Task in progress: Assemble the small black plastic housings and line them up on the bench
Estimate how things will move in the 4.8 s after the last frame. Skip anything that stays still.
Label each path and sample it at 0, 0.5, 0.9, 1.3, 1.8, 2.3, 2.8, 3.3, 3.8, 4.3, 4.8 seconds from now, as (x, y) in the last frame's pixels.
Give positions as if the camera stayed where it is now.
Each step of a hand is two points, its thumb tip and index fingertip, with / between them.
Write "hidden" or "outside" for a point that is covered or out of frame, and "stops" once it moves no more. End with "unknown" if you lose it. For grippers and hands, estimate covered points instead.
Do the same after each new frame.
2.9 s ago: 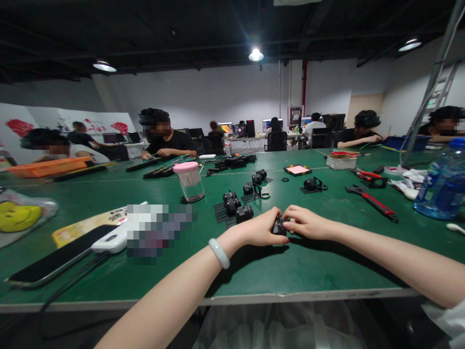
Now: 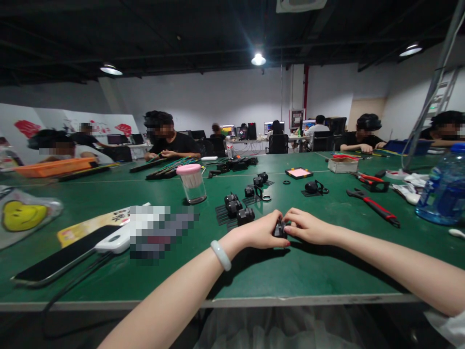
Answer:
right hand: (287, 231)/(283, 228) (291, 241)/(284, 224) (292, 241)/(284, 226) (292, 241)/(284, 225) (290, 242)/(283, 225) (289, 242)/(282, 225) (289, 240)/(282, 227) (288, 240)/(282, 227) (288, 238)/(283, 227) (292, 241)/(284, 227) (290, 242)/(283, 226)

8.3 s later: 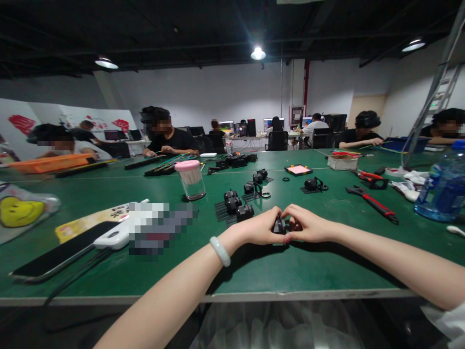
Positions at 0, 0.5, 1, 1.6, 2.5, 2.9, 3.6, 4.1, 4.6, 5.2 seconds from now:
right hand: (289, 240)/(283, 223) (290, 239)/(283, 222) (288, 236)/(281, 223) (287, 236)/(281, 224) (287, 229)/(286, 229) (287, 235)/(283, 223) (290, 237)/(282, 221) (288, 233)/(283, 223) (286, 228)/(283, 223) (291, 239)/(283, 222)

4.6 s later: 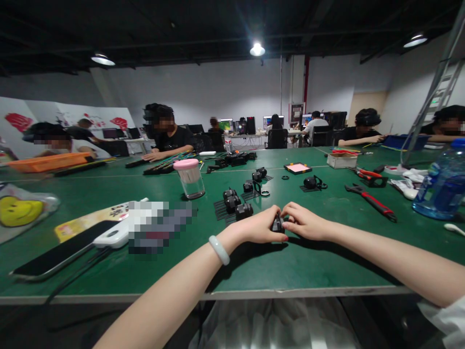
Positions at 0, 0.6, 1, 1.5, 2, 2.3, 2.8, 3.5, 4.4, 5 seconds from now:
right hand: (285, 227)/(282, 222) (290, 238)/(282, 221) (289, 237)/(282, 221) (285, 230)/(281, 224) (285, 227)/(282, 226) (286, 228)/(283, 227) (285, 226)/(284, 227) (289, 238)/(282, 221) (285, 227)/(281, 225) (286, 227)/(283, 225)

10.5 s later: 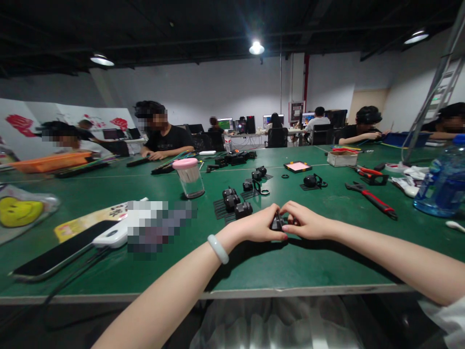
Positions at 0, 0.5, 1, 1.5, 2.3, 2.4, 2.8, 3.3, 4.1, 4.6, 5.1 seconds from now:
right hand: (285, 232)/(280, 220) (287, 235)/(279, 219) (285, 232)/(280, 221) (285, 230)/(281, 222) (286, 232)/(282, 223) (286, 231)/(282, 223) (285, 231)/(282, 223) (286, 230)/(281, 222) (286, 231)/(287, 226) stops

